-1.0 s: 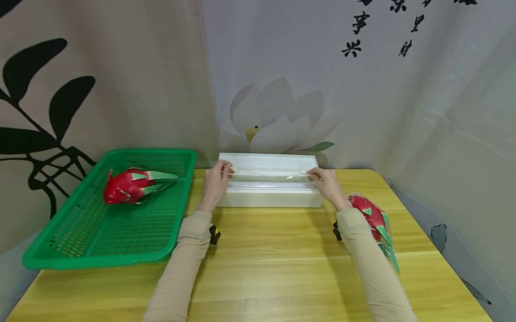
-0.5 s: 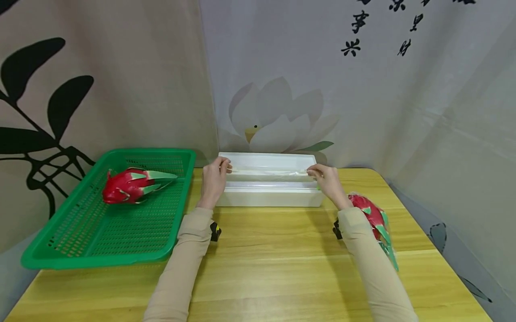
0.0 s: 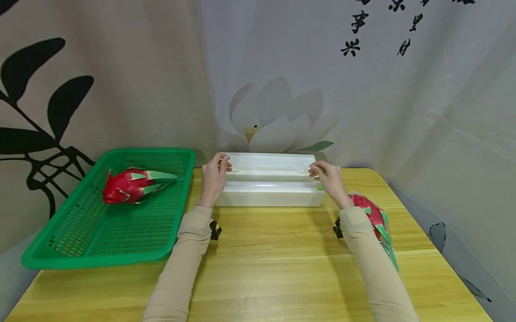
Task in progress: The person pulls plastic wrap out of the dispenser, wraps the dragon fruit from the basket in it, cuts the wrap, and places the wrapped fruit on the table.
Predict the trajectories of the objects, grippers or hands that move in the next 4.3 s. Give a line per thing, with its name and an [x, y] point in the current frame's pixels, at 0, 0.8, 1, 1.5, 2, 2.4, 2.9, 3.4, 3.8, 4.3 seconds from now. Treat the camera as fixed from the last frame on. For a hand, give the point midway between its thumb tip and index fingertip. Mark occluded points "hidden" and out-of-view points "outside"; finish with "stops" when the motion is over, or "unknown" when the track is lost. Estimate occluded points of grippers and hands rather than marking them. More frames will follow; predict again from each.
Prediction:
clear plastic wrap sheet: [270, 174] [269, 169] [269, 167] [269, 165] [270, 162] [270, 160] [270, 157] [271, 154] [271, 152] [271, 148]
left hand: [224, 158] [222, 153] [222, 152] [220, 148] [220, 142] [220, 138] [219, 133] [217, 126] [217, 122] [217, 116]
right hand: [306, 167] [308, 161] [308, 160] [308, 155] [310, 150] [312, 145] [314, 140] [315, 134] [317, 129] [320, 123]

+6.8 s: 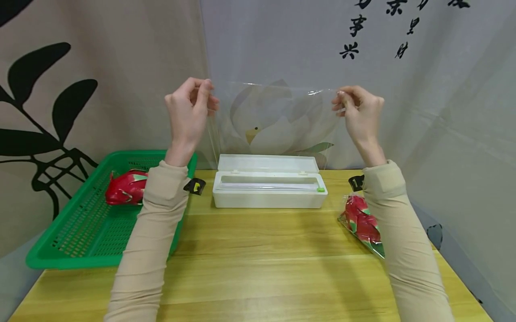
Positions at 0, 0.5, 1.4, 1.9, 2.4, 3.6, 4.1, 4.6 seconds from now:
clear plastic wrap sheet: [272, 133] [271, 130] [271, 124] [271, 123] [275, 140] [272, 235] [273, 250] [271, 254]
left hand: [208, 86] [206, 77] [199, 64] [193, 63] [189, 106] [190, 277] [200, 309] outside
right hand: [332, 93] [333, 86] [338, 72] [341, 73] [362, 116] [361, 280] [343, 304] [333, 311]

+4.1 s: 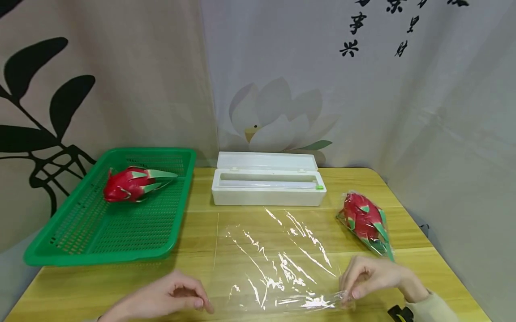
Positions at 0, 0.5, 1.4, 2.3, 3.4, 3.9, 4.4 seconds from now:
left hand: [199, 306] outside outside outside outside outside [181, 215]
right hand: [342, 301] [332, 307] [332, 315] [341, 312] [313, 299] stops

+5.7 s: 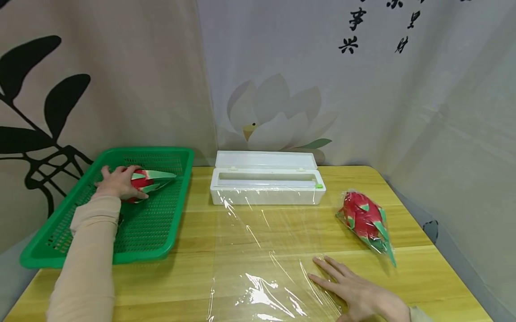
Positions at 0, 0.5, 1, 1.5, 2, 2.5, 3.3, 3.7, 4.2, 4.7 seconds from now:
red dragon fruit with green tips: [132, 183] [132, 183] [136, 166] [148, 160] [176, 163] [214, 183] [266, 238] [276, 255] [274, 262] [274, 262]
left hand: [137, 181] [137, 180] [140, 167] [149, 161] [176, 167] [214, 187] [268, 243] [279, 259] [282, 266] [281, 267]

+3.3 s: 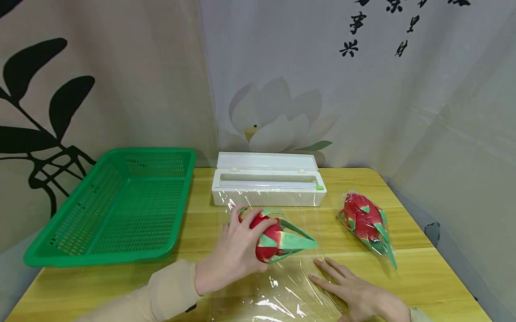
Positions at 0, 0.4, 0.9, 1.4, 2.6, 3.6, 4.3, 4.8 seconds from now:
red dragon fruit with green tips: [268, 238] [277, 256] [276, 262] [275, 263] [271, 268] stops
left hand: [270, 243] [280, 260] [283, 266] [282, 267] [238, 288] outside [226, 312] [239, 312]
right hand: [313, 300] [314, 299] [314, 299] [322, 296] [333, 294] [333, 308] [305, 252] [301, 256]

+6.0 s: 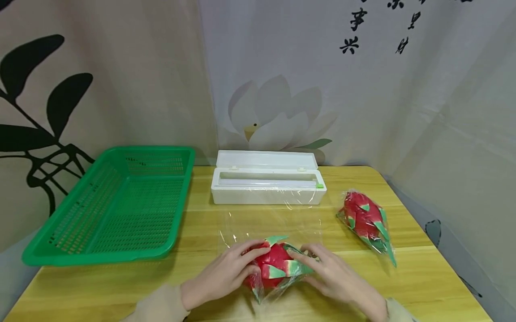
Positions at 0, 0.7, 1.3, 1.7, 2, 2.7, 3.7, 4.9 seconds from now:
clear plastic wrap sheet: [270, 241] [271, 230] [272, 226] [272, 225] [272, 223] [272, 219] [272, 209] [273, 209]
red dragon fruit with green tips: [272, 266] [273, 246] [275, 237] [274, 234] [274, 232] [275, 224] [275, 213] [275, 212]
left hand: [262, 259] [263, 230] [258, 223] [258, 234] [255, 234] [260, 218] [263, 205] [258, 196]
right hand: [289, 266] [293, 248] [288, 232] [286, 237] [278, 243] [280, 230] [281, 211] [297, 199]

